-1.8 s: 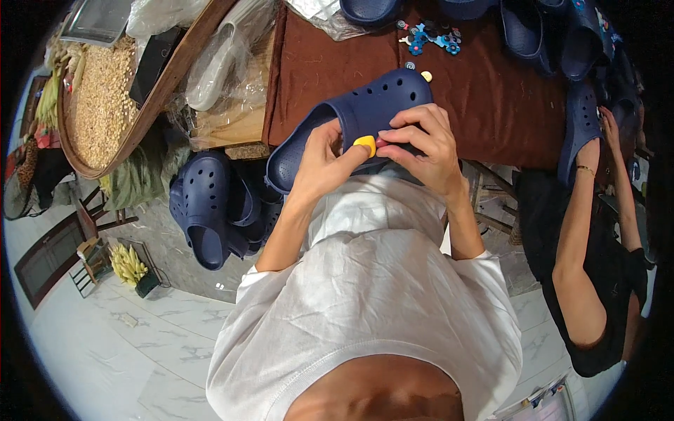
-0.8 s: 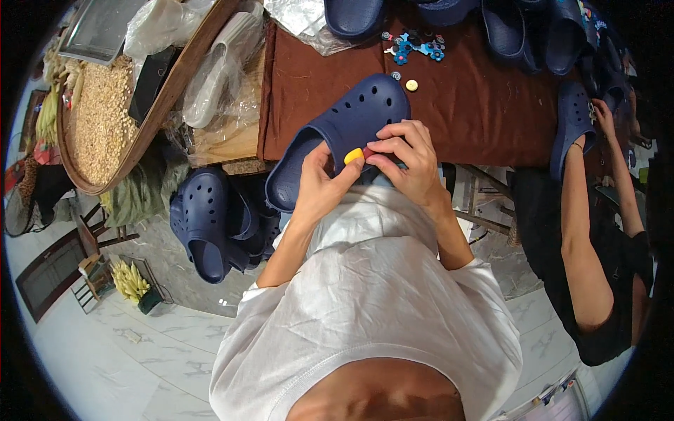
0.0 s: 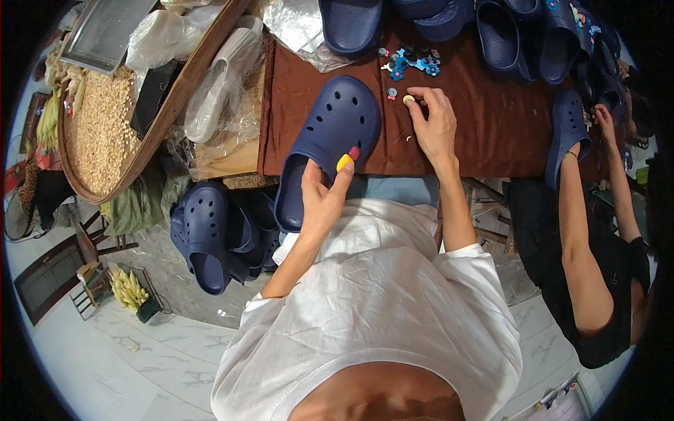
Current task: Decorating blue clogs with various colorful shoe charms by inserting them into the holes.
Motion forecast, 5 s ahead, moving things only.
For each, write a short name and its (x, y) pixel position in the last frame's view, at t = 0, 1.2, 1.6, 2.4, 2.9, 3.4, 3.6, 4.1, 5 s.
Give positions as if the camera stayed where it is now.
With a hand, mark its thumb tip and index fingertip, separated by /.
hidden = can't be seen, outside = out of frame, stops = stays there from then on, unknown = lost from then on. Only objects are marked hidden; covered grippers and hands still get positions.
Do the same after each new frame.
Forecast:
small dark red charm: (354, 153) (362, 156) (366, 156) (366, 154) (366, 153) (366, 150) (366, 149) (366, 145) (370, 163)
round blue and white charm: (392, 93) (369, 148) (371, 148) (374, 147) (373, 145) (373, 143) (373, 142) (375, 139) (377, 154)
round pale yellow charm: (409, 99) (409, 99) (409, 99) (409, 99) (409, 99) (409, 99) (409, 99) (409, 99) (382, 133)
left hand: (351, 162)/(340, 141) (361, 162)/(355, 144) (363, 164)/(361, 160) (371, 155)/(366, 148) (373, 153)/(368, 145) (370, 151)/(365, 141) (369, 152)/(364, 141) (371, 145)/(362, 128) (362, 173)/(364, 149)
right hand: (409, 101)/(412, 91) (375, 148)/(375, 142) (377, 146)/(380, 142) (379, 150)/(379, 141) (379, 149)/(381, 141) (375, 144)/(376, 145) (376, 143)/(377, 144) (408, 110)/(412, 106) (385, 132)/(393, 121)

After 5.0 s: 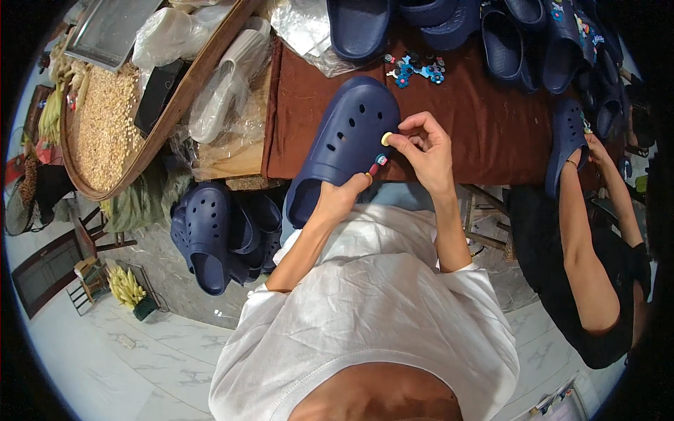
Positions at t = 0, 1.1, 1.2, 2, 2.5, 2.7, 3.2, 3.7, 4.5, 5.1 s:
navy blue clog: (341, 145) (340, 154) (340, 157) (340, 153) (341, 151) (339, 152) (339, 153) (328, 151) (328, 155) (330, 147)
small dark red charm: (374, 168) (371, 175) (371, 176) (368, 168) (367, 168) (367, 168) (368, 168) (362, 172) (362, 178) (363, 170)
round blue and white charm: (381, 160) (378, 166) (378, 167) (375, 160) (377, 160) (375, 161) (377, 161) (370, 165) (370, 171) (373, 163)
blue flower charm: (401, 81) (401, 81) (401, 81) (401, 81) (404, 84) (389, 107) (380, 117) (381, 124) (382, 129) (384, 121)
left hand: (366, 178)/(368, 154) (363, 185)/(369, 162) (362, 183)/(367, 159) (355, 170)/(358, 153) (334, 145)/(352, 124) (333, 144)/(355, 122) (337, 143)/(360, 125) (345, 161)/(360, 138) (347, 158)/(360, 137) (344, 133)/(361, 123)
right hand: (389, 138)/(398, 127) (382, 144)/(391, 117) (381, 144)/(390, 118) (407, 103)/(412, 91) (400, 93)/(409, 83) (387, 118)/(394, 103) (381, 127)/(387, 109) (381, 126)/(385, 99) (382, 128)/(384, 102) (384, 122)/(388, 99)

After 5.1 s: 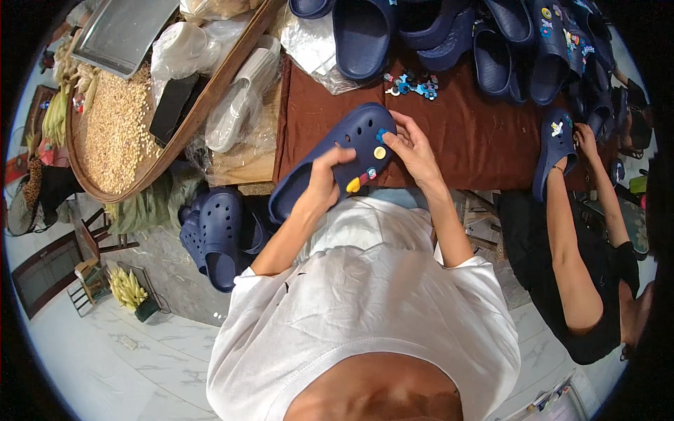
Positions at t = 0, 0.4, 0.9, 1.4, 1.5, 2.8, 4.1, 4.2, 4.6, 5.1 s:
navy blue clog: (334, 158) (337, 154) (337, 154) (337, 154) (337, 154) (337, 154) (337, 153) (338, 153) (342, 160) (337, 172)
round pale yellow charm: (379, 153) (381, 145) (381, 145) (381, 145) (381, 145) (381, 145) (382, 144) (383, 144) (390, 155) (389, 166)
blue flower charm: (382, 136) (385, 129) (385, 129) (385, 129) (385, 129) (385, 129) (385, 127) (386, 130) (393, 141) (395, 154)
white rabbit charm: (391, 91) (391, 91) (391, 91) (391, 91) (391, 91) (391, 91) (399, 110) (388, 117) (385, 125) (396, 140)
left hand: (348, 147)/(362, 137) (231, 198)/(233, 165) (214, 245)/(218, 214) (230, 272)/(237, 254) (226, 283)/(232, 268) (210, 393)/(217, 408) (347, 132)/(361, 121) (347, 139)/(364, 122) (364, 166)/(371, 147) (376, 188)/(379, 167)
right hand: (382, 136)/(385, 114) (399, 132)/(400, 119) (396, 134)/(399, 121) (394, 135)/(397, 122) (395, 135)/(399, 121) (393, 95)/(394, 84) (399, 109)/(399, 103) (391, 113)/(390, 107) (386, 124)/(389, 119) (395, 140)/(397, 130)

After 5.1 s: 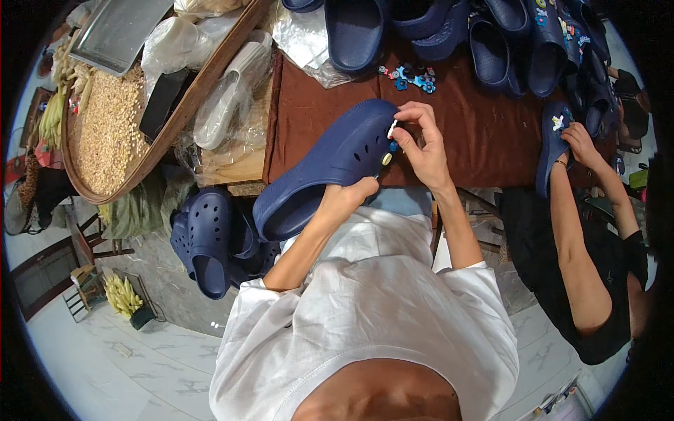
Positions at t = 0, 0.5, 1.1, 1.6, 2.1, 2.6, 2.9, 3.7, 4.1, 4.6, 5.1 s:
navy blue clog: (331, 168) (327, 175) (333, 184) (332, 188) (332, 192) (330, 194) (333, 193) (332, 193) (332, 188) (341, 175) (340, 175)
small dark red charm: hidden hidden (370, 207) (369, 212) hidden hidden hidden hidden (364, 210) (363, 196) (365, 195)
round pale yellow charm: (386, 159) (382, 169) (391, 183) (389, 189) (388, 192) (386, 193) (387, 193) (386, 193) (383, 186) (381, 171) (382, 169)
blue flower charm: (393, 146) (391, 159) (399, 169) (398, 175) (397, 181) (396, 182) (396, 181) (395, 181) (389, 172) (386, 153) (386, 152)
white rabbit charm: (393, 129) (390, 141) (394, 150) (397, 157) (399, 163) (397, 166) (395, 162) (393, 162) (385, 150) (424, 109) (403, 103)
left hand: (373, 183)/(376, 161) (368, 193)/(374, 157) (367, 188)/(375, 174) (365, 192)/(373, 178) (379, 211)/(380, 180) (375, 218)/(378, 181) (375, 217)/(379, 185) (378, 221)/(380, 193) (365, 197)/(370, 179) (347, 166)/(355, 155) (352, 168)/(357, 157)
right hand: (392, 131)/(394, 122) (391, 144)/(390, 119) (394, 155)/(392, 140) (396, 163)/(400, 155) (398, 167)/(405, 162) (397, 170)/(401, 164) (393, 165)/(394, 134) (390, 166)/(393, 137) (390, 156)/(389, 141) (422, 112)/(424, 109) (427, 93)/(435, 84)

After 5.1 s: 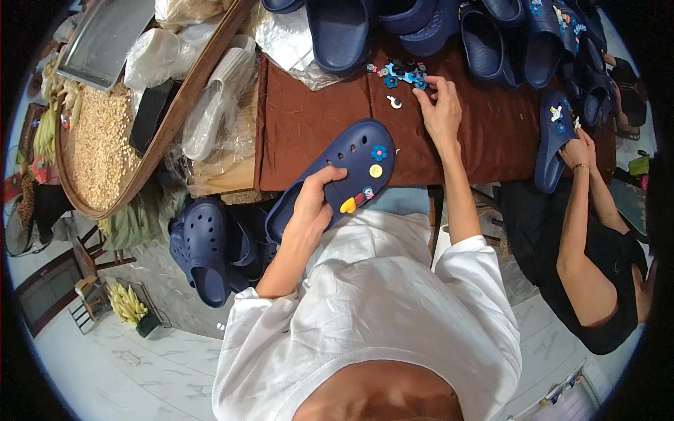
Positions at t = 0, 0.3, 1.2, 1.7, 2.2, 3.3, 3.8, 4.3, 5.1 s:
navy blue clog: (333, 179) (333, 179) (332, 187) (328, 190) (323, 192) (328, 186) (334, 173) stops
round pale yellow charm: (376, 171) (378, 169) (386, 180) (382, 184) (379, 192) (384, 186) (380, 172) (378, 170) hidden
blue flower charm: (379, 153) (381, 151) (389, 165) (389, 172) (386, 182) (389, 174) (385, 155) (383, 152) hidden
blue flower charm: (420, 84) (427, 82) (378, 150) (383, 158) (383, 168) (381, 156) (369, 141) (367, 138) hidden
blue Alice lettering charm: (410, 78) (410, 78) (410, 78) (410, 78) (410, 78) (410, 78) (410, 78) (403, 76) (344, 158)
left hand: (344, 173)/(348, 160) (345, 171)/(350, 157) (358, 198)/(362, 178) (366, 212)/(367, 191) (366, 217)/(367, 195) (360, 206)/(364, 179) (347, 174)/(350, 163) (345, 169)/(351, 162) (324, 152)/(349, 151)
right hand: (420, 89)/(427, 80) (428, 87)/(433, 82) (384, 149)/(385, 139) (385, 159)/(387, 128) (383, 169)/(385, 132) (383, 158)/(382, 127) (404, 101)/(403, 88) (402, 82)/(406, 71) (362, 154)/(361, 147)

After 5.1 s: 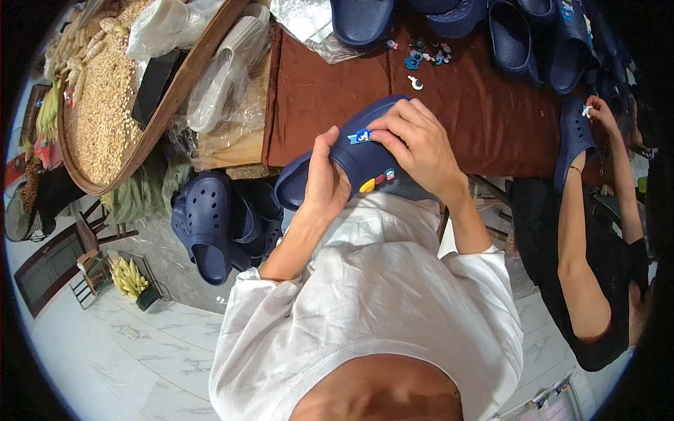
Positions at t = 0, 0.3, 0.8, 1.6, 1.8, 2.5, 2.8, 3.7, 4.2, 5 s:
navy blue clog: (348, 155) (348, 156) (349, 155) (350, 156) (351, 157) (353, 156) (348, 153) (377, 51) outside hidden
small dark red charm: (379, 179) (379, 180) (379, 181) (379, 186) (380, 186) (379, 182) (377, 180) (410, 68) hidden hidden
round blue and white charm: (390, 174) (389, 176) (389, 177) (388, 181) (390, 182) (388, 178) (387, 176) (417, 53) hidden hidden
blue flower charm: hidden hidden hidden (413, 152) (414, 152) (413, 144) (408, 139) outside hidden hidden
blue flower charm: hidden hidden hidden (403, 136) (406, 137) (401, 129) (397, 124) outside hidden hidden
blue Alice lettering charm: (360, 137) (361, 136) (362, 137) (370, 146) (373, 147) (378, 137) (374, 134) (338, 24) hidden hidden
left hand: (338, 129)/(364, 130) (354, 137)/(368, 139) (365, 138)/(369, 138) (370, 148)/(368, 139) (372, 150)/(371, 141) (359, 133)/(368, 134) (358, 135)/(366, 135) (323, 55)/(361, 40) unknown
right hand: (379, 134)/(378, 126) (377, 133)/(381, 128) (379, 139)/(382, 132) (385, 145)/(399, 110) (383, 148)/(396, 107) (386, 148)/(408, 106) (384, 140)/(405, 100) (372, 143)/(386, 108) outside unknown

